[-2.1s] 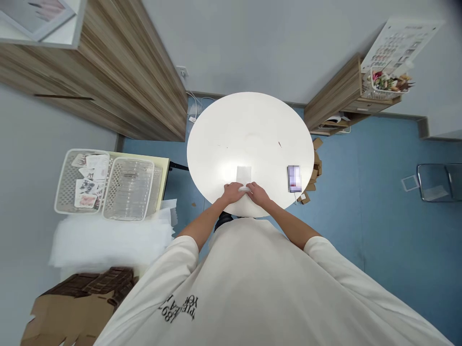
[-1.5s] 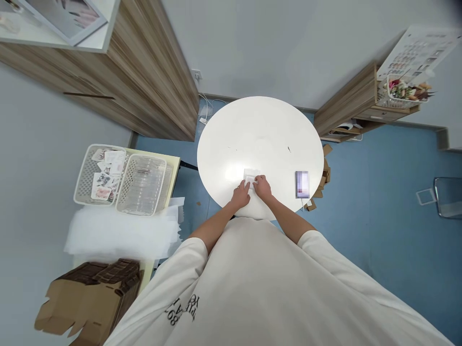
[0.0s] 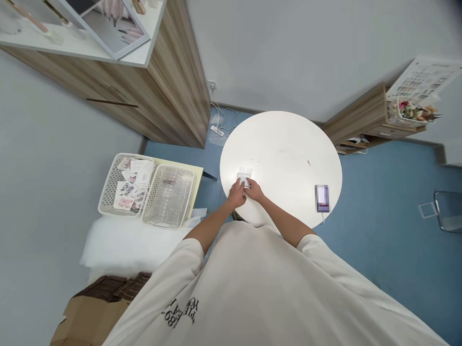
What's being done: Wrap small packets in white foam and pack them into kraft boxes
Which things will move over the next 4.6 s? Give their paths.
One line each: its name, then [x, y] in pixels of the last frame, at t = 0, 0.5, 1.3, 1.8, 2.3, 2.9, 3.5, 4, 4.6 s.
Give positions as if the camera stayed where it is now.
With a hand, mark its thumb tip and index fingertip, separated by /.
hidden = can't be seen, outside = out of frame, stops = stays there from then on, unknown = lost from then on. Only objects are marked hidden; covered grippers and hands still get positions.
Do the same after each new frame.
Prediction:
kraft cardboard mailer box: [90, 324] [90, 324] [90, 324] [90, 324] [90, 324] [90, 324] [108, 322] [104, 326] outside
left hand: [245, 196]/[245, 181] [235, 195]/[239, 179] [242, 211]/[244, 196] [255, 242]/[253, 227] [214, 279]/[209, 266] outside/[127, 344] outside/[125, 345] outside outside
right hand: [247, 189]/[247, 178] [245, 192]/[241, 177] [263, 208]/[260, 198] [270, 233]/[264, 223] [228, 260]/[221, 249] [146, 333]/[136, 329] [134, 333]/[135, 320] [133, 335]/[136, 322] outside/[106, 341]

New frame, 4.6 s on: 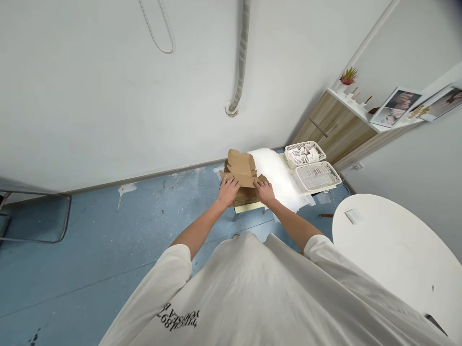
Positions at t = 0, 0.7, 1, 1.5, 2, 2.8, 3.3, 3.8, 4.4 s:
kraft cardboard mailer box: [243, 170] [316, 177] [367, 207] [410, 260] [404, 260] [390, 255] [395, 256] stops
left hand: [236, 189]/[244, 183] [301, 192]/[314, 186] [346, 217]/[361, 216] [384, 257]/[398, 262] [375, 251]/[382, 258] [363, 250]/[366, 252] [376, 261]/[377, 260] [376, 261]/[384, 262] [376, 262]/[381, 261]
right hand: [257, 189]/[254, 182] [328, 200]/[327, 189] [376, 235]/[374, 222] [418, 290]/[413, 278] [402, 285]/[395, 277] [385, 277]/[377, 275] [396, 276]/[389, 273] [419, 273]/[407, 268] [415, 276]/[409, 273]

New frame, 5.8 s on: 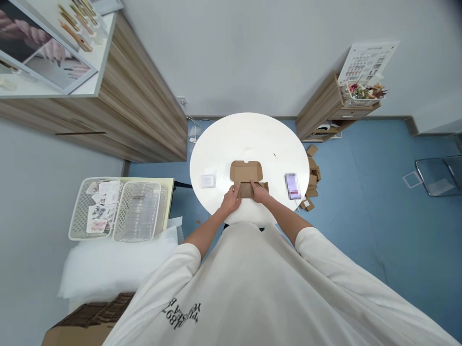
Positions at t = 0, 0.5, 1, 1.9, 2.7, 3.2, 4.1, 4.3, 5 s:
left hand: [239, 198]/[239, 184] [237, 198]/[240, 192] [235, 199]/[236, 196] [237, 198]/[242, 184] [238, 199]/[243, 183] [237, 199]/[242, 184] [237, 199]/[243, 185] [231, 190]/[232, 181] [210, 182]/[204, 181]
right hand: [252, 197]/[252, 179] [252, 198]/[252, 180] [253, 198]/[252, 180] [265, 200]/[268, 187] [257, 195]/[260, 183] [255, 199]/[256, 195] [255, 198]/[252, 182] stops

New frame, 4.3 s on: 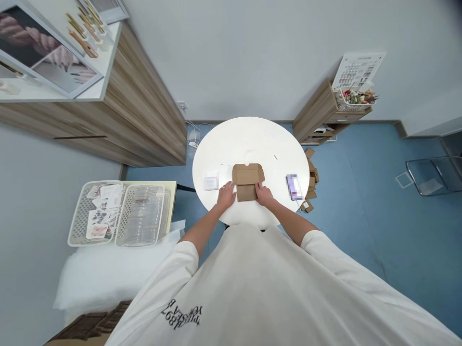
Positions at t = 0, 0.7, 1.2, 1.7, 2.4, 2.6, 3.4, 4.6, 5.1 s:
small packet wrapped in white foam: [212, 183] [212, 182] [243, 186] [246, 188] [251, 191] [249, 192] [249, 192] hidden hidden
left hand: [235, 192]/[236, 183] [214, 184]/[208, 183] [237, 190]/[237, 185] unknown
right hand: [259, 199]/[255, 185] [257, 199]/[255, 185] [257, 200]/[255, 186] [258, 198]/[256, 186] [257, 197]/[256, 184] [265, 186]/[266, 179] [258, 182]/[258, 177] [258, 197]/[258, 189] [260, 195]/[261, 181]

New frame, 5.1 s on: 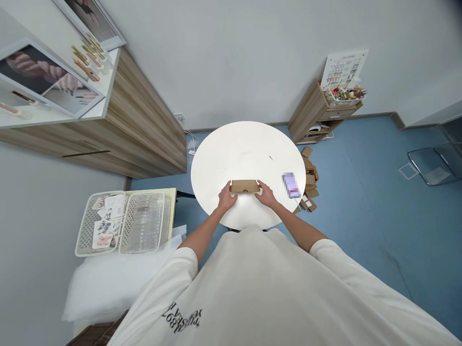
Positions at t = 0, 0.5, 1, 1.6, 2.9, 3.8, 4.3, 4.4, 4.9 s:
kraft cardboard mailer box: [245, 187] [244, 188] [245, 187] [246, 188] [246, 187] [246, 191] [248, 192] [250, 190] [278, 182]
left hand: [236, 196]/[232, 182] [233, 189]/[233, 185] [234, 189]/[235, 189] [233, 191]/[234, 184] [233, 192]/[231, 183] [231, 209]/[233, 199] [235, 209]/[237, 198] [239, 207]/[241, 197] [285, 201]/[288, 192]
right hand: [256, 195]/[257, 181] [258, 188]/[255, 182] [258, 188]/[254, 185] [258, 190]/[254, 183] [255, 191]/[258, 180] [253, 206]/[251, 197] [252, 204]/[251, 199] [256, 203]/[256, 195] [304, 198]/[305, 188]

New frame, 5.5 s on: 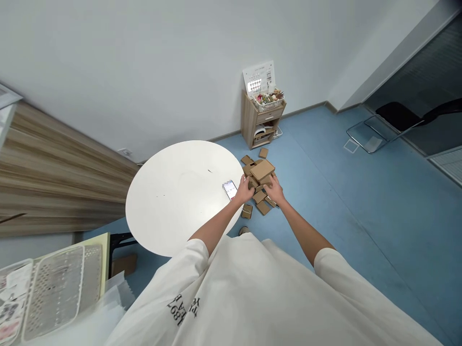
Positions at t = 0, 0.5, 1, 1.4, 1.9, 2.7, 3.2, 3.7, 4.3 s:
kraft cardboard mailer box: [262, 170] [265, 179] [265, 179] [265, 179] hidden hidden hidden hidden hidden
left hand: [254, 189]/[250, 177] [247, 193]/[244, 182] [222, 205]/[218, 195] [191, 226]/[188, 215] [137, 269]/[133, 256] [112, 304]/[108, 296] [69, 302]/[65, 290] [64, 290]/[61, 276] [68, 289]/[64, 275]
right hand: [265, 185]/[269, 175] [263, 196]/[260, 187] [242, 198]/[240, 191] [212, 213]/[209, 206] [158, 252]/[154, 245] [126, 277]/[120, 276] [81, 276]/[79, 274] [66, 270]/[70, 267] [68, 266]/[72, 263]

